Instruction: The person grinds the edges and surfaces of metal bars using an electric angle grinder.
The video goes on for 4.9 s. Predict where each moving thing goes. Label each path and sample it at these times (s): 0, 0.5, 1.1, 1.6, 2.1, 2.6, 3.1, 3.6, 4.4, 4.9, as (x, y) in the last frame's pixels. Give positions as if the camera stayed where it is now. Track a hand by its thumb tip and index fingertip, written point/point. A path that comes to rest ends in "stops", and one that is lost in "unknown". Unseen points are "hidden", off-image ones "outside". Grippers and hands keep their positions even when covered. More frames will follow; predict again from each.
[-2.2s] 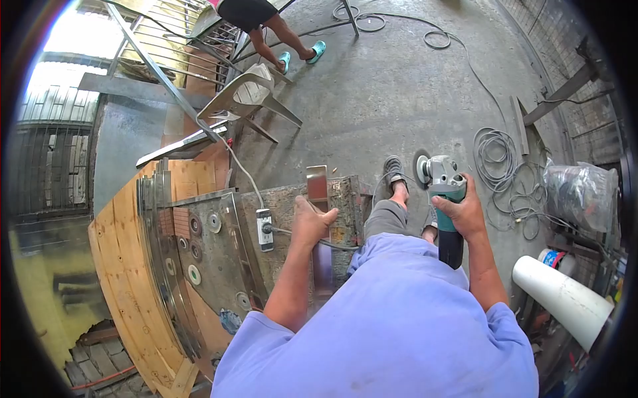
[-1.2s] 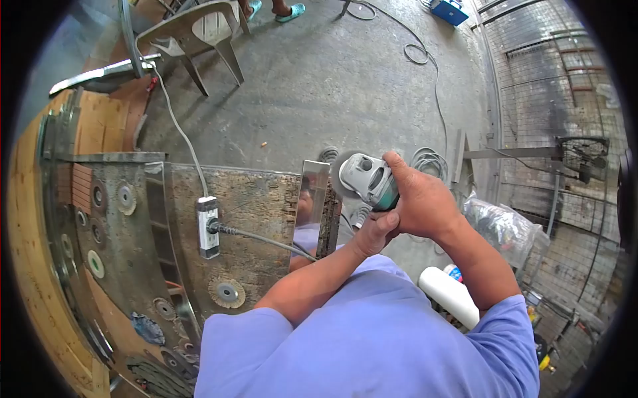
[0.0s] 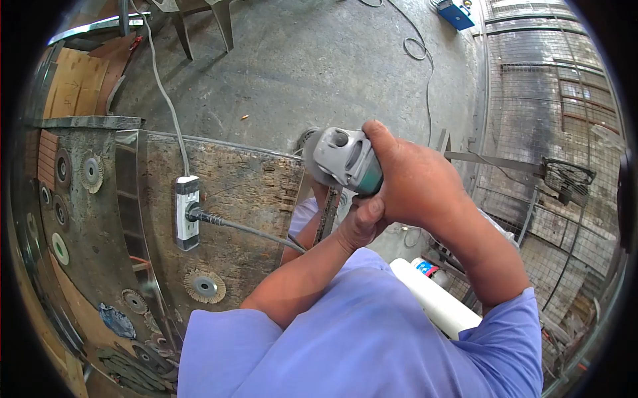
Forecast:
teal and silver angle grinder: (361, 171) (361, 170) (391, 180) (396, 184) (400, 186) (379, 177) (374, 176) (433, 207) (439, 240) (417, 195)
shiny steel bar with bent end: (304, 214) (304, 214) (304, 214) (304, 214) (304, 214) (304, 214) (304, 214) (304, 214) (290, 227) (304, 207)
left hand: (377, 207)/(408, 167) (379, 205)/(411, 176) (401, 219)/(424, 193) (404, 219)/(430, 204) (409, 219)/(435, 216) (390, 213)/(420, 188) (383, 212)/(419, 189) (426, 249)/(415, 227) (315, 212)/(283, 171) (424, 217)/(427, 219)
right hand: (381, 191)/(377, 134) (379, 196)/(376, 134) (389, 213)/(405, 151) (393, 217)/(410, 157) (398, 219)/(418, 162) (391, 200)/(398, 146) (394, 200)/(398, 147) (416, 221)/(442, 186) (436, 244)/(446, 216) (417, 215)/(437, 172)

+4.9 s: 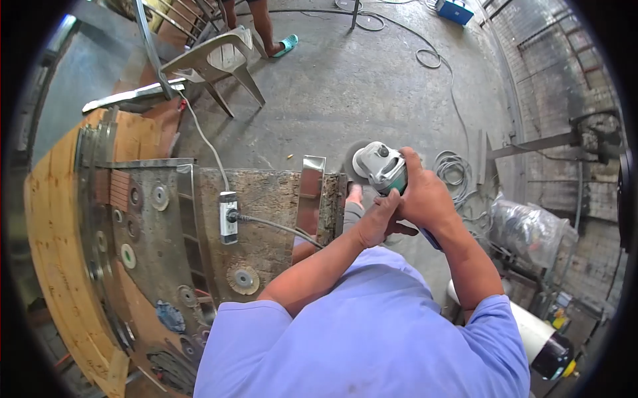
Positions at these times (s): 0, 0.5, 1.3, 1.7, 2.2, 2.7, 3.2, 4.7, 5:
teal and silver angle grinder: (393, 177) (360, 164) (350, 163) (348, 163) (356, 158) (354, 165) (342, 165) (326, 161) (367, 166)
left hand: (396, 192)/(420, 202) (370, 183)/(398, 165) (355, 181)/(390, 159) (356, 182)/(390, 161) (357, 177)/(401, 168) (360, 186)/(403, 168) (351, 186)/(392, 163) (328, 176)/(376, 154) (374, 175)/(416, 183)
right hand: (392, 193)/(408, 153) (367, 181)/(361, 134) (358, 189)/(355, 136) (353, 187)/(350, 136) (352, 184)/(359, 135) (365, 176)/(358, 136) (354, 176)/(344, 135) (344, 171)/(335, 135) (378, 190)/(382, 146)

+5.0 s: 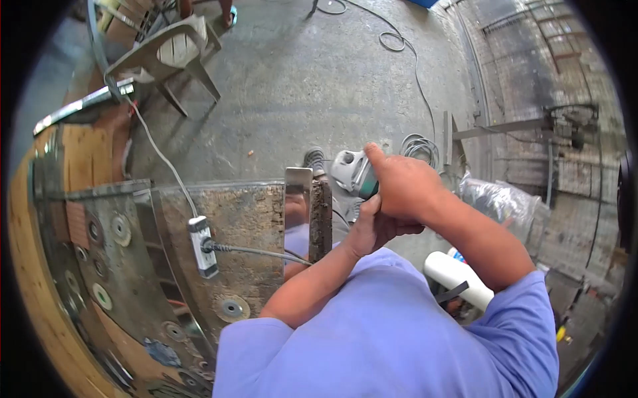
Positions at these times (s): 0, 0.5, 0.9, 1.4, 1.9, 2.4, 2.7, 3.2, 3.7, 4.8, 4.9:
teal and silver angle grinder: (363, 177) (411, 169) (380, 137) (339, 130) (316, 135) (308, 135) (303, 135) (302, 135) (304, 137) (317, 136) (315, 134)
shiny steel bar with bent end: (297, 221) (297, 221) (294, 207) (300, 210) (302, 213) (304, 213) (303, 215) (303, 215) (299, 210) (305, 201) (305, 202)
left hand: (376, 191)/(414, 191) (371, 225)/(358, 209) (312, 220)/(286, 218) (314, 215)/(289, 215) (313, 220)/(284, 213) (315, 223)/(284, 215) (315, 225)/(285, 216) (312, 221)/(284, 215) (312, 217)/(285, 214) (317, 205)/(290, 201) (317, 207)/(289, 200)
right hand: (378, 204)/(377, 151) (402, 185)/(408, 149) (379, 150)/(371, 114) (348, 138)/(329, 123) (326, 141)/(308, 130) (319, 142)/(301, 128) (316, 142)/(299, 127) (317, 142)/(299, 128) (319, 145)/(298, 131) (331, 144)/(311, 129) (328, 143)/(308, 128)

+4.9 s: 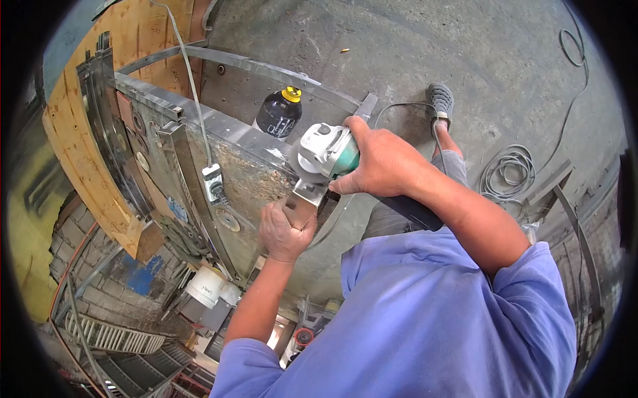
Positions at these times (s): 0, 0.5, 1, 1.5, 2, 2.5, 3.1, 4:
teal and silver angle grinder: (343, 156) (336, 156) (353, 158) (341, 163) (380, 155) (357, 164) (341, 158) (375, 172)
left hand: (314, 211)/(285, 199) (314, 211)/(285, 200) (312, 215)/(286, 199) (313, 211)/(286, 199) (305, 225)/(279, 191) (315, 211)/(283, 193) stops
right hand: (339, 189)/(350, 130) (338, 187)/(344, 130) (350, 188)/(362, 131) (339, 195)/(349, 141) (370, 182)/(387, 132) (353, 193)/(366, 140) (340, 187)/(352, 136) (364, 201)/(377, 146)

